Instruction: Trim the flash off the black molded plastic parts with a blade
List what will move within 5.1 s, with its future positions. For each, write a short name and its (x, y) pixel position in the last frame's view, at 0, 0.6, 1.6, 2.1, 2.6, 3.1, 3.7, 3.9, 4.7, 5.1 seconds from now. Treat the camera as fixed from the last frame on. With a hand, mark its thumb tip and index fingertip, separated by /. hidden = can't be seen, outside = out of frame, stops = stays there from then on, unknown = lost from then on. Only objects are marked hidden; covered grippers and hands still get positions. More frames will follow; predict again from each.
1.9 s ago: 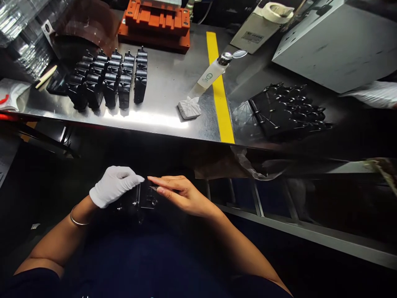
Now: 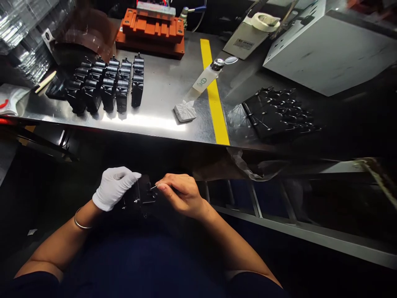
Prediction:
black molded plastic part: (140, 194) (142, 194) (144, 187) (146, 187) (139, 187) (139, 187) (146, 183) (143, 181) (146, 160) (160, 98)
slim trimming blade: (154, 188) (155, 190) (159, 189) (160, 192) (159, 170) (155, 175) (167, 184) (160, 187) (167, 180) hidden
left hand: (141, 174)/(134, 183) (144, 173)/(134, 184) (143, 165)/(131, 180) (143, 161)/(130, 177) (139, 158)/(140, 172) (140, 157)/(139, 172) (141, 159)/(133, 174) (138, 157)/(132, 173) (134, 130)/(139, 141) (147, 143)/(142, 137)
right hand: (161, 185)/(157, 193) (160, 187)/(159, 196) (156, 196)/(166, 194) (158, 197)/(169, 202) (162, 170)/(161, 174) (158, 175)/(157, 184) (167, 190)/(166, 204) (159, 197)/(162, 194) (154, 181)/(160, 160) (164, 96)/(170, 89)

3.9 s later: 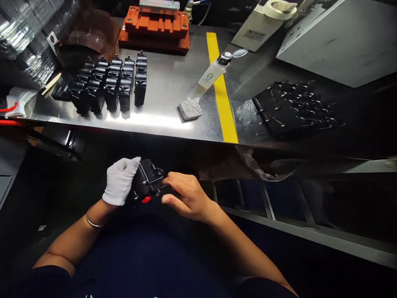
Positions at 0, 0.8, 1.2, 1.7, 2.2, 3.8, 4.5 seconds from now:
black molded plastic part: (146, 180) (149, 160) (164, 97) (151, 78) stops
black molded plastic part: hidden hidden hidden hidden (272, 110) (150, 146) hidden
slim trimming blade: (164, 187) (170, 180) hidden hidden hidden hidden hidden
folded gray wiping pad: (190, 110) (190, 110) (190, 110) (190, 110) (190, 110) (164, 116) (195, 112)
left hand: (141, 157)/(135, 172) (137, 129)/(142, 140) (150, 143)/(145, 136) (124, 158)/(123, 157) (184, 162)/(177, 151) (137, 134)/(160, 145) unknown
right hand: (163, 197)/(166, 194) (158, 181)/(164, 160) (168, 94)/(174, 87) (261, 79)/(267, 80) (282, 114)/(284, 113) (160, 135)/(158, 121) (202, 113)/(200, 113)

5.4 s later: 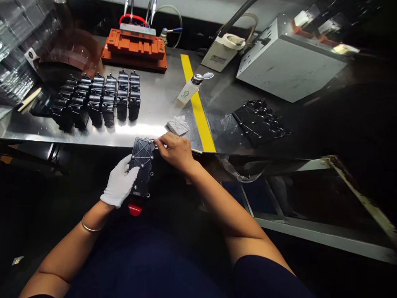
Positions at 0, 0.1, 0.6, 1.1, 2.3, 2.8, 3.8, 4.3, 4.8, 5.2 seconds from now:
black molded plastic part: (141, 167) (142, 168) (142, 167) (142, 167) (143, 167) (150, 184) (111, 179) (116, 190) (113, 179) (102, 161)
slim trimming blade: (158, 142) (158, 144) (171, 160) (168, 160) (165, 165) (177, 160) (144, 177) (135, 184) (165, 184) (140, 178)
left hand: (140, 167)/(136, 155) (140, 167)/(135, 154) (139, 167)/(135, 155) (139, 167)/(135, 154) (141, 167)/(136, 155) (139, 192)/(145, 175) (114, 176)/(110, 165) (109, 189)/(108, 174) (119, 186)/(113, 173) (110, 156)/(101, 153)
right hand: (155, 141)/(159, 146) (154, 140)/(159, 145) (158, 157)/(161, 162) (157, 156)/(159, 160) (161, 161)/(160, 166) (160, 167)/(160, 164) (145, 182)/(140, 178) (136, 188)/(130, 183) (144, 186)/(144, 167) (138, 181)/(137, 175)

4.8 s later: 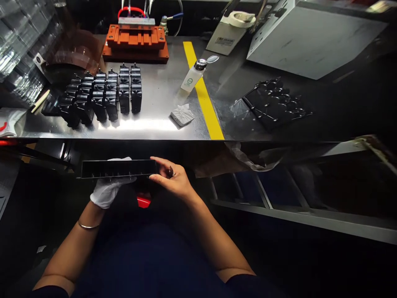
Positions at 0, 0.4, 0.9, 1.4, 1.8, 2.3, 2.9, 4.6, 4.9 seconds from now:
black molded plastic part: (119, 169) (108, 152) (103, 157) (73, 160) (96, 156) (120, 163) (137, 181) hidden hidden
slim trimming blade: (170, 172) (145, 167) (140, 169) (150, 178) (147, 180) (155, 176) (157, 160) (157, 164) (163, 163)
left hand: (125, 174)/(119, 163) (116, 147)/(107, 145) (123, 157)/(97, 150) (98, 156)/(82, 148) (109, 156)/(98, 151) (119, 156)/(120, 156) (142, 177)/(139, 163) unknown
right hand: (149, 175)/(149, 157) (143, 170)/(143, 165) (141, 172)/(141, 175) (150, 174)/(150, 181) (143, 184)/(142, 179) (151, 178)/(149, 174) (154, 161)/(153, 159) (157, 167)/(157, 172) (166, 167)/(162, 171)

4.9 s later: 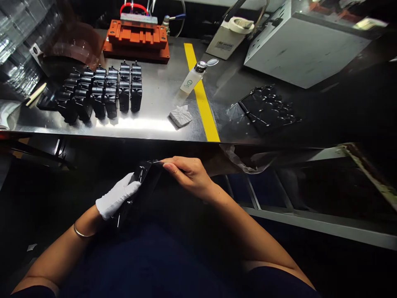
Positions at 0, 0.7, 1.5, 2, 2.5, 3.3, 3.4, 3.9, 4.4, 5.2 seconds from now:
black molded plastic part: hidden (137, 177) (143, 183) (136, 185) (135, 187) (140, 191) (140, 193) (142, 192) (142, 192) (120, 170)
slim trimming blade: (161, 162) (169, 172) (178, 180) (170, 179) (166, 182) (167, 187) (167, 190) (168, 190) (167, 199) (156, 176)
right hand: (165, 166)/(160, 170) (155, 185)/(163, 176) (154, 197)/(174, 189) (167, 179)/(170, 185) (162, 180)/(167, 186) (161, 216)/(168, 192) (159, 222)/(168, 194) (154, 215)/(170, 193) (164, 215)/(178, 199) (153, 165)/(145, 164)

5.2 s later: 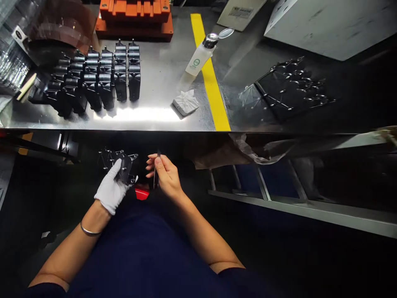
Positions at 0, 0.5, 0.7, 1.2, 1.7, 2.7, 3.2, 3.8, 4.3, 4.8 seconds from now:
black molded plastic part: (119, 166) (127, 170) (131, 171) (128, 169) (125, 166) (126, 168) (126, 171) (137, 181) (119, 162) (126, 169)
slim trimming blade: (157, 171) (153, 168) (155, 158) (156, 172) (155, 192) (155, 185) (156, 180) (179, 158) (166, 173) (163, 170)
left hand: (121, 162)/(126, 158) (127, 165)/(135, 163) (130, 169)/(138, 168) (129, 169)/(137, 169) (130, 183)/(135, 163) (130, 178)/(136, 165) (131, 175)/(139, 169) (130, 171)/(156, 185) (129, 169)/(129, 160) (128, 166)/(130, 162)
right hand: (153, 159)/(145, 158) (148, 168)/(149, 169) (156, 161)/(157, 164) (153, 172)/(154, 174) (149, 214)/(157, 198) (145, 206)/(160, 192) (144, 194)/(157, 183) (163, 166)/(164, 142) (154, 169)/(151, 158) (153, 163)/(152, 166)

